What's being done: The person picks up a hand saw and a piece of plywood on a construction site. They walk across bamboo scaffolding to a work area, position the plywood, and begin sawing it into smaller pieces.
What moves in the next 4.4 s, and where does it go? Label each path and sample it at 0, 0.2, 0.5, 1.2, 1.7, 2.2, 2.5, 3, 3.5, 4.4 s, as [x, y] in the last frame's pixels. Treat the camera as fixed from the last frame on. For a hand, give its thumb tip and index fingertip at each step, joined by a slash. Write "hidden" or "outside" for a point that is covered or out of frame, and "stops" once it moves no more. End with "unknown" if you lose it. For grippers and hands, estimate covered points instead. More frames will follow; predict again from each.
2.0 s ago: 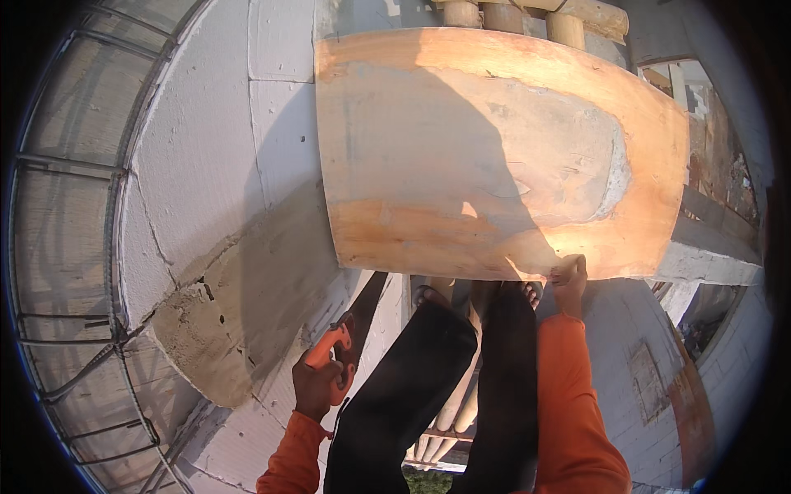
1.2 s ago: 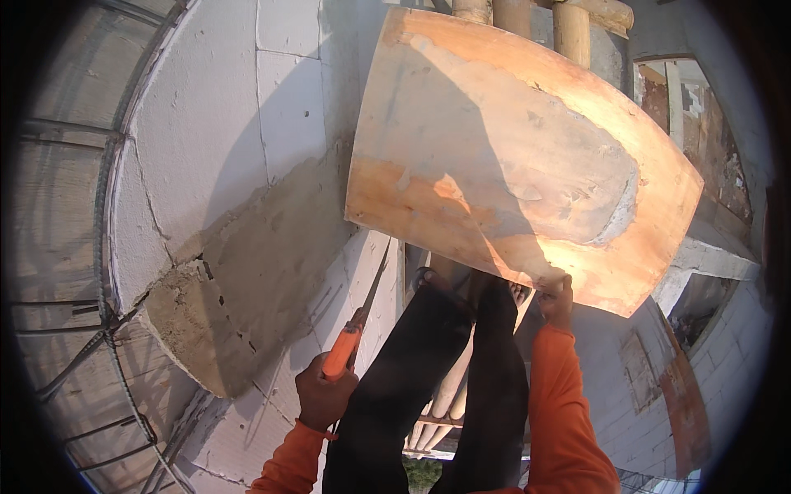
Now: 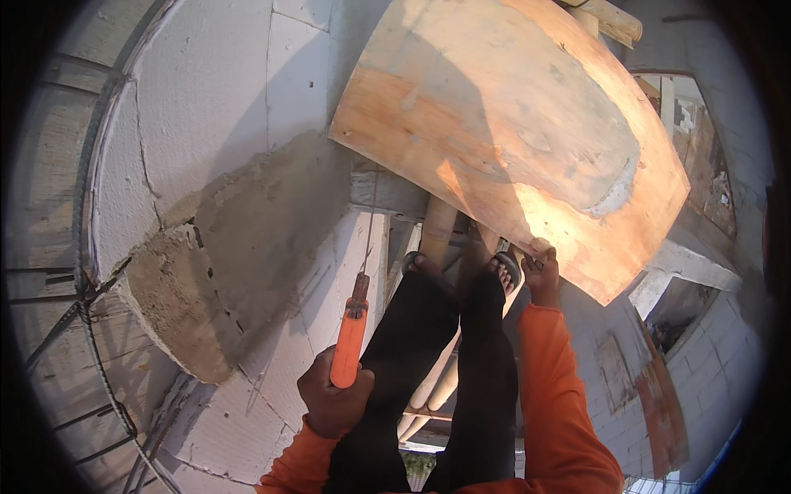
hand saw with orange handle: [356, 306] [350, 310] [357, 303] [353, 323] [343, 262] [309, 312] [342, 264] [346, 343] [353, 320] [370, 312]
cement-stained plywood sheet: [513, 138] [518, 137] [514, 134] [510, 136] [529, 115] [525, 122] [527, 131] [531, 163] [514, 141] [522, 157]
left hand: [362, 372]/[350, 361] [358, 375]/[346, 368] [364, 381]/[351, 378] [360, 399]/[348, 393] [345, 343]/[331, 330] [324, 379]/[310, 374] [347, 346]/[334, 337] [355, 402]/[346, 400] [364, 386]/[352, 382] [372, 385]/[360, 376]
right hand: [555, 248]/[543, 243] [553, 258]/[543, 253] [546, 264]/[535, 263] [535, 278]/[522, 270] [530, 243]/[517, 242] [560, 251]/[548, 241] [569, 247]/[557, 241] [582, 273]/[572, 271] [555, 251]/[548, 247] [553, 311]/[561, 304]

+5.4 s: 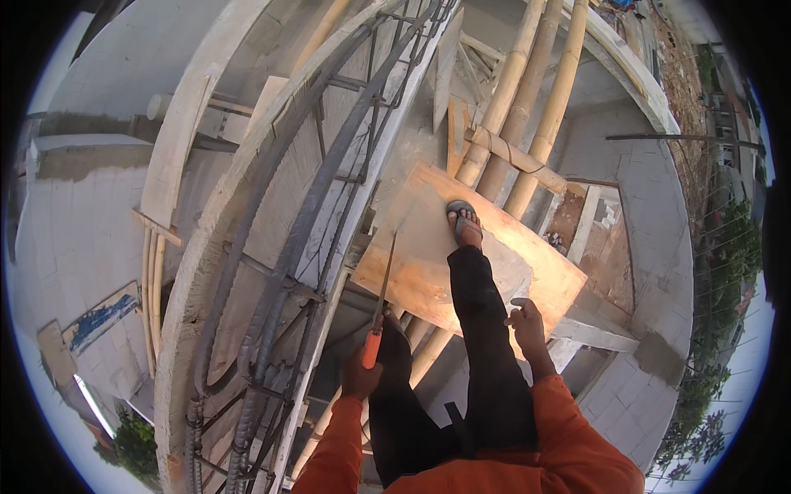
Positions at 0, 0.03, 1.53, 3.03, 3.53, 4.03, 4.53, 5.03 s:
hand saw with orange handle: [377, 321] [378, 318] [419, 218] [411, 185] [418, 231] [414, 262] [416, 226] [406, 188]
left hand: [377, 363]/[368, 357] [378, 365]/[369, 359] [426, 247]/[420, 247] [418, 220]/[414, 218] [421, 252]/[417, 240] [417, 281]/[409, 271] [420, 248]/[417, 247] [414, 218]/[411, 219]
right hand: [514, 316]/[512, 307] [506, 306]/[504, 297] [420, 162]/[421, 165] [415, 166]/[414, 167] [418, 166]/[418, 165] [421, 159]/[421, 161] [415, 162]/[415, 162] [412, 161]/[410, 161]

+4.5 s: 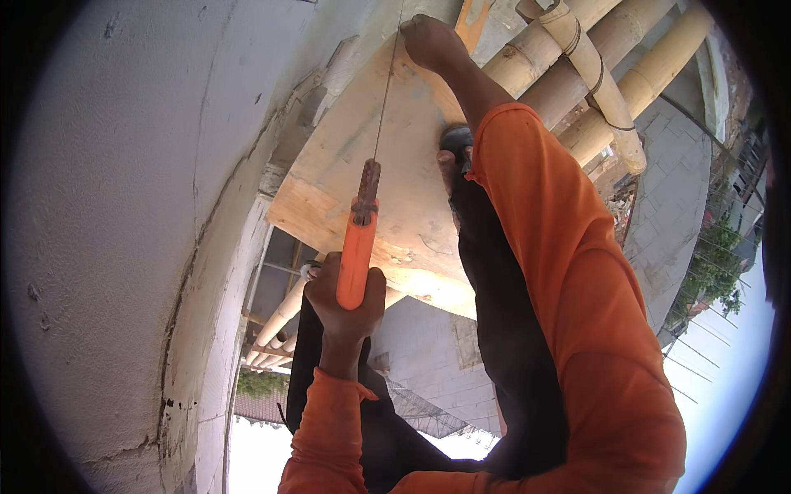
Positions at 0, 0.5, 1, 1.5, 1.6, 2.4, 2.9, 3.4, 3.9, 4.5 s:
hand saw with orange handle: [367, 191] [361, 92] [368, 80] [370, 125] [352, 270] [373, 153] [361, 260] [352, 316] [348, 342] [363, 161]
left hand: [366, 249]/[361, 244] [368, 166]/[360, 165] [368, 173]/[363, 172] [370, 212]/[362, 210] [356, 327]/[349, 307] [371, 242]/[365, 241] [362, 318]/[355, 314] [354, 342]/[351, 340] [352, 363]/[347, 356] [367, 226]/[361, 229]
right hand: [402, 33]/[402, 32] [394, 30]/[393, 29] [386, 38]/[386, 36] [402, 34]/[400, 36] [413, 35]/[409, 37] [408, 35]/[403, 37] [403, 35]/[403, 35] [413, 33]/[409, 31] [412, 31]/[412, 35] [405, 28]/[400, 30]

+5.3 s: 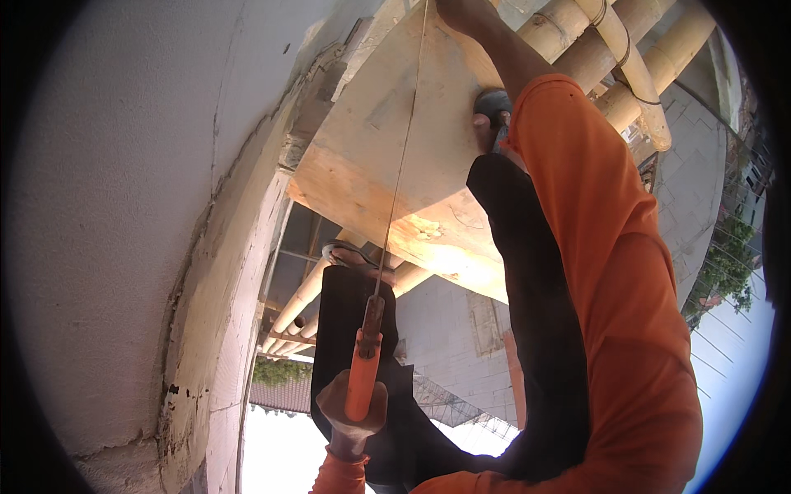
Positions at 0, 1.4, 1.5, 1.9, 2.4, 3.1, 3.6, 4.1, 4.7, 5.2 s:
hand saw with orange handle: [372, 315] [373, 310] [400, 161] [370, 300] [375, 329] [404, 160] [410, 177] [396, 223] [412, 180] [416, 155]
left hand: [379, 340]/[375, 333] [380, 319]/[377, 317] [394, 234]/[389, 235] [379, 335]/[373, 336] [381, 363]/[374, 360] [403, 232]/[395, 238] [399, 278]/[391, 283] [400, 274]/[394, 271] [410, 234]/[403, 226] [410, 198]/[404, 185]
right hand: [442, 2]/[444, 5] [425, 10]/outside [412, 6]/outside [422, 2]/outside [424, 16]/[443, 10] [407, 28]/[428, 15] [419, 28]/[447, 2] [434, 14]/outside [523, 371]/[535, 358] [490, 365]/[496, 355]

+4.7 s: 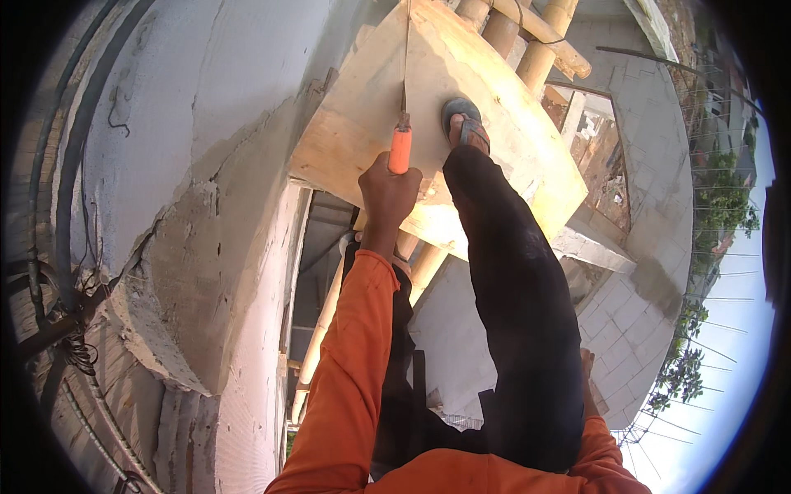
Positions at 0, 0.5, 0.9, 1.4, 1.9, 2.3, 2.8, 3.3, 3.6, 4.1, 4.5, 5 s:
hand saw with orange handle: [403, 126] [402, 114] [402, 118] [397, 120] [432, 156] [465, 369] [567, 363] [618, 314] [609, 353] [578, 381] [525, 392] [475, 413]
cement-stained plywood sheet: [442, 133] [442, 133] [442, 133] [456, 161] [467, 177] [477, 342] [465, 369] [424, 312] [421, 283] [462, 287] [451, 283] [465, 274]
left hand: [412, 169]/[405, 167] [405, 147]/[399, 142] [403, 138]/[393, 137] [381, 138]/[377, 135] [413, 177]/[426, 162] [457, 382]/[462, 372] [554, 378]/[558, 370] [612, 320]/[612, 318] [602, 358]/[602, 354] [575, 382]/[577, 380] [525, 391]/[526, 387] [478, 411]/[479, 408]
right hand: [559, 321]/[566, 306] [525, 330]/[528, 318] [515, 360]/[517, 352] [463, 274]/[464, 274] [497, 284]/[491, 272] [509, 415]/[506, 397] [463, 468]/[462, 452] [423, 477]/[421, 468] [391, 469]/[389, 460] [423, 445]/[416, 429] [453, 429]/[446, 416] [521, 376]/[511, 368]

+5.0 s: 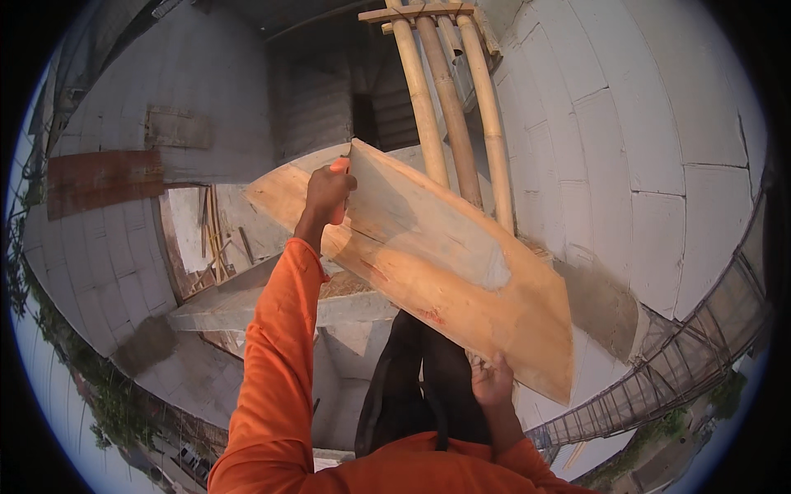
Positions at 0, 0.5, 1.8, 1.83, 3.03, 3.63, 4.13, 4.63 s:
hand saw with orange handle: [341, 170] [432, 158] [389, 192] [385, 194] [379, 212] [382, 231] [382, 206] [384, 201]
cement-stained plywood sheet: [426, 262] [468, 256] [436, 238] [433, 237] [423, 224] [404, 222] stops
left hand: [349, 183]/[347, 185] [433, 194]/[423, 190] [394, 227]/[390, 223] [394, 228]/[389, 225] [386, 240]/[377, 240] [385, 261]/[381, 259] [384, 230]/[380, 232] [376, 266]/[373, 264]
right hand: [497, 353]/[498, 345] [502, 380]/[500, 374] [499, 341]/[497, 342] [512, 338]/[510, 337] [500, 226]/[500, 219] [364, 163]/[361, 149] [347, 187]/[352, 180] [350, 184]/[355, 178]

